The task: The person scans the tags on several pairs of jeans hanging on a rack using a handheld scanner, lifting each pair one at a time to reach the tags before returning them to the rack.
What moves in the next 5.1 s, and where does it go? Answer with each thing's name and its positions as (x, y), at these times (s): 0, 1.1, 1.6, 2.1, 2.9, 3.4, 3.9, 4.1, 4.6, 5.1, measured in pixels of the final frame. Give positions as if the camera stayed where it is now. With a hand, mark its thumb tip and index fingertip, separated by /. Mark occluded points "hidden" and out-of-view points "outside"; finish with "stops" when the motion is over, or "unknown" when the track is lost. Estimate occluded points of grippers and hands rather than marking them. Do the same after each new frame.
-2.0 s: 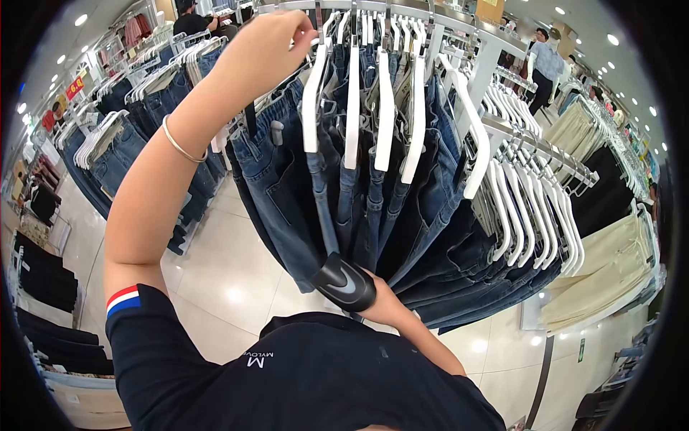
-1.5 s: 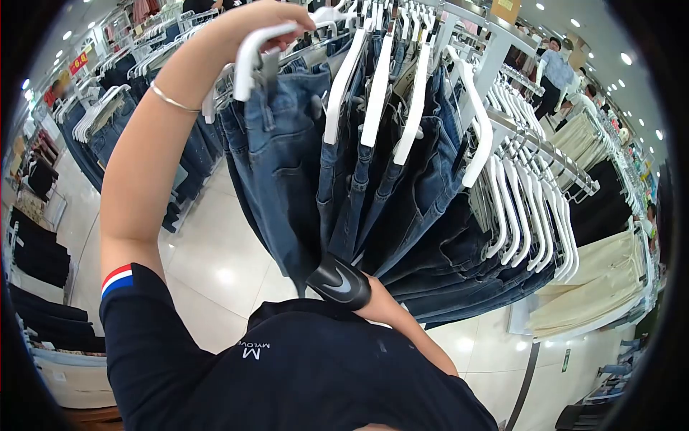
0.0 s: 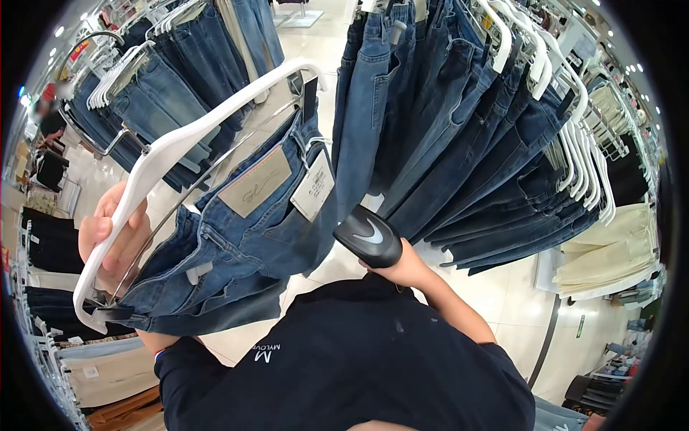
black handheld barcode scanner: (368, 237) (369, 232) (399, 248) (442, 231) (481, 213) (476, 207) (473, 205) (474, 204) (470, 205) (460, 208)
blue jeans with white tag on hanger: (237, 242) (240, 259) (270, 266) (377, 157) (455, 80) (465, 90) stops
blue jeans with white tag on hanger: (458, 118) (458, 118) (458, 118) (458, 118) (458, 118) (458, 118) (454, 113) (458, 109) (457, 83) (433, 97)
left hand: (108, 218)/(127, 216) (96, 267)/(121, 261) (130, 242)/(174, 238) outside outside outside (495, 21)/(476, 19) (498, 16)/(487, 18) outside (463, 14)/(453, 25)
right hand: (362, 265)/(366, 250) (360, 260)/(367, 242) (389, 275)/(394, 251) (435, 255)/(438, 230) (475, 234)/(472, 218) (474, 226)/(469, 208) (473, 227)/(468, 206) (474, 224)/(469, 205) (473, 225)/(465, 205) (467, 227)/(457, 207)

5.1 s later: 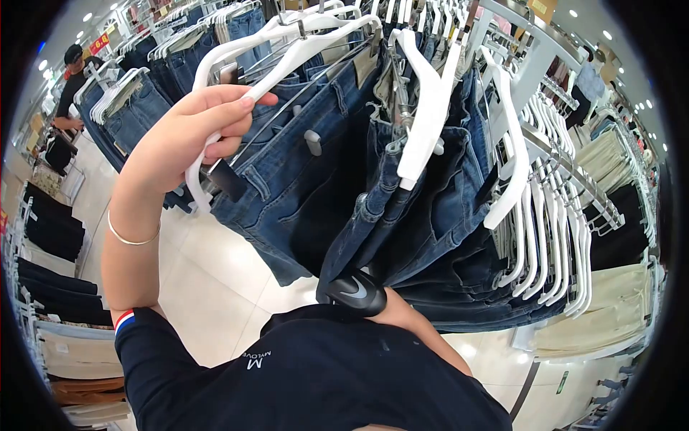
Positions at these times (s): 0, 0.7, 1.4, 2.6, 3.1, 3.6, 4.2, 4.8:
black handheld barcode scanner: (356, 293) (340, 302) (327, 297) (229, 266) (243, 271) (246, 301) (235, 324) (245, 350)
blue jeans with white tag on hanger: (296, 183) (306, 194) (236, 254) (131, 246) (129, 246) (134, 263) (131, 276) (184, 332)
left hand: (251, 98)/(273, 105) (314, 103)/(328, 110) (145, 248)/(138, 242) (28, 235)/(25, 226) (25, 238)/(21, 228) (24, 251)/(20, 242) (25, 266)/(21, 256) (102, 329)/(108, 336)
right hand: (359, 315)/(355, 291) (341, 323)/(341, 291) (321, 319)/(328, 286) (217, 290)/(219, 268) (229, 295)/(234, 272) (228, 316)/(238, 296) (219, 340)/(227, 334) (232, 366)/(240, 350)

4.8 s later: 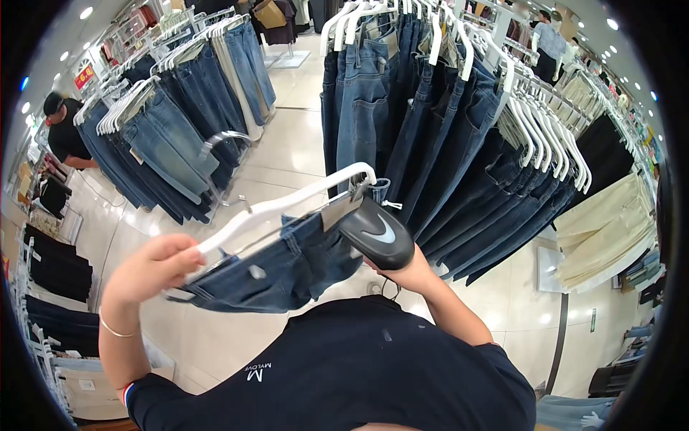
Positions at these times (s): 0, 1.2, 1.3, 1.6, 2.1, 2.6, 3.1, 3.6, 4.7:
black handheld barcode scanner: (378, 234) (464, 232) (469, 226) (477, 217) (472, 207) (456, 193) (459, 195) (469, 205) (440, 182)
blue jeans with white tag on hanger: (282, 267) (341, 123) (348, 108) (372, 104) (375, 118) (381, 129) (390, 110) stops
dark jeans with brown tag on hanger: (415, 124) (415, 124) (415, 124) (415, 124) (415, 124) (415, 124) (415, 124) (412, 117) (321, 230)
left hand: (197, 252)/(200, 268) outside outside outside (413, 5)/(411, 18) (413, 27)/(403, 32) (431, 18)/(429, 16) (441, 25)/(426, 28) (194, 128)/(211, 169)
right hand: (364, 261)/(369, 240) (452, 251)/(457, 231) (458, 246)/(462, 228) (467, 232)/(471, 219) (469, 225)/(467, 211) (461, 209)/(456, 198) (466, 212)/(459, 200) (473, 222)/(467, 208) (435, 206)/(427, 165)

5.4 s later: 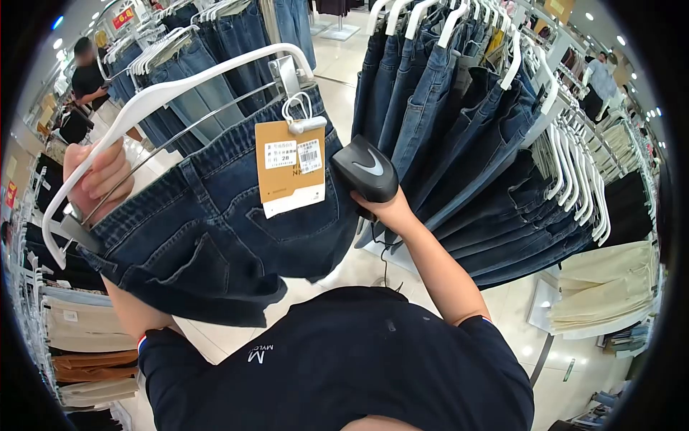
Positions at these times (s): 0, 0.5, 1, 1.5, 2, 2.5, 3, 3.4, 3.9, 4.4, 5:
black handheld barcode scanner: (365, 170) (378, 169) (374, 198) (375, 203) (382, 217) (434, 252) (488, 253) (508, 261) (519, 266) (517, 262) (513, 260)
dark jeans with brown tag on hanger: (221, 226) (224, 215) (232, 230) (237, 240) (236, 245) (288, 267) (417, 202) (491, 128) (468, 106) (465, 116) (462, 128)
left hand: (89, 144)/(93, 167) (93, 156)/(105, 174) (103, 155)/(113, 172) (103, 163)/(116, 182) (106, 176)/(123, 195) (194, 153)/(212, 191) (397, 48)/(394, 75) outside outside/(491, 6) (488, 17)/(483, 23) (491, 26)/(479, 33)
right hand: (352, 196)/(358, 168) (364, 192)/(371, 170) (358, 229)/(364, 218) (358, 235)/(365, 231) (360, 252)/(368, 237) (411, 278)/(418, 263) (469, 273)/(472, 265) (492, 273)/(495, 271) (503, 279)/(507, 283) (502, 276)/(505, 278) (500, 276)/(502, 274)

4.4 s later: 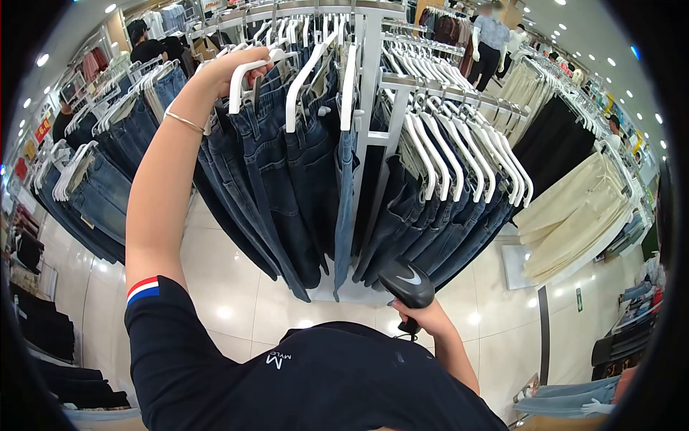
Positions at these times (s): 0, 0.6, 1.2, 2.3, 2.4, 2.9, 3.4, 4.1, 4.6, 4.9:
black handheld barcode scanner: (407, 283) (405, 281) (402, 276) (388, 277) (388, 275) (381, 278) (352, 283) (366, 264) (351, 271) (359, 278)
dark jeans with brown tag on hanger: (271, 178) (275, 190) (284, 191) (282, 173) stops
dark jeans with brown tag on hanger: (310, 183) (310, 183) (310, 183) (322, 179) (323, 178) (321, 186) (332, 184) (354, 186) (346, 188) (326, 188)
left hand: (268, 57)/(265, 66) (276, 63)/(271, 77) (282, 59)/(273, 55) (329, 198)/(328, 193) (333, 201)/(330, 197) (345, 256)/(339, 254) (368, 289)/(370, 276) (370, 303)/(367, 292) (344, 299)/(343, 284) (300, 209)/(304, 200)
right hand: (392, 305)/(400, 305) (394, 304)/(399, 299) (396, 300)/(397, 290) (387, 299)/(390, 292) (388, 298)/(387, 287) (382, 301)/(383, 293) (362, 295)/(352, 274) (368, 282)/(368, 266) (353, 289)/(352, 272) (361, 298)/(361, 278)

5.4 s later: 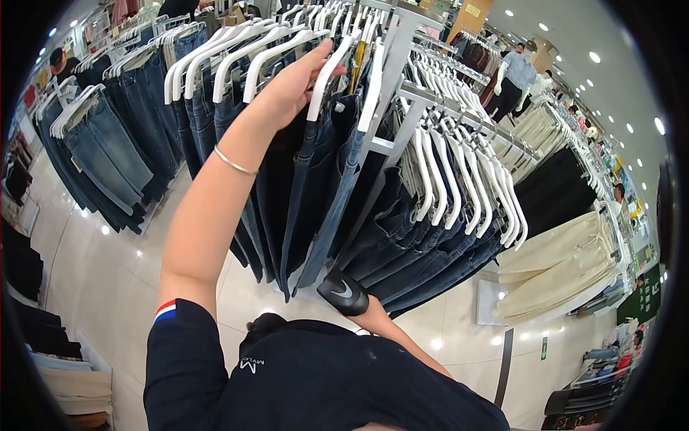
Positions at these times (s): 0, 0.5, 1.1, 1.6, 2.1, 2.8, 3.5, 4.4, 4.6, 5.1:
black handheld barcode scanner: (343, 292) (353, 299) (345, 304) (330, 305) (327, 287) (329, 226) (332, 239) (358, 292) (367, 298) (376, 306)
dark jeans with brown tag on hanger: (309, 178) (308, 171) (273, 243) (228, 270) (224, 271) (227, 273) (223, 273) (274, 222) (291, 194) (309, 178)
left hand: (328, 44)/(345, 66) (337, 39)/(344, 45) (215, 135)/(233, 168) (115, 246)/(129, 258) (114, 242)/(126, 255) (111, 249)/(127, 261) (117, 244)/(131, 257) (263, 36)/(285, 38) (321, 14)/(324, 25) (338, 41)/(336, 50)
right hand: (341, 313)/(343, 297) (350, 318)/(354, 302) (346, 321)/(346, 306) (334, 323)/(332, 308) (324, 308)/(324, 296) (319, 251)/(322, 249) (324, 265)/(328, 258) (349, 314)/(353, 307) (357, 318)/(363, 315) (366, 327)/(370, 322)

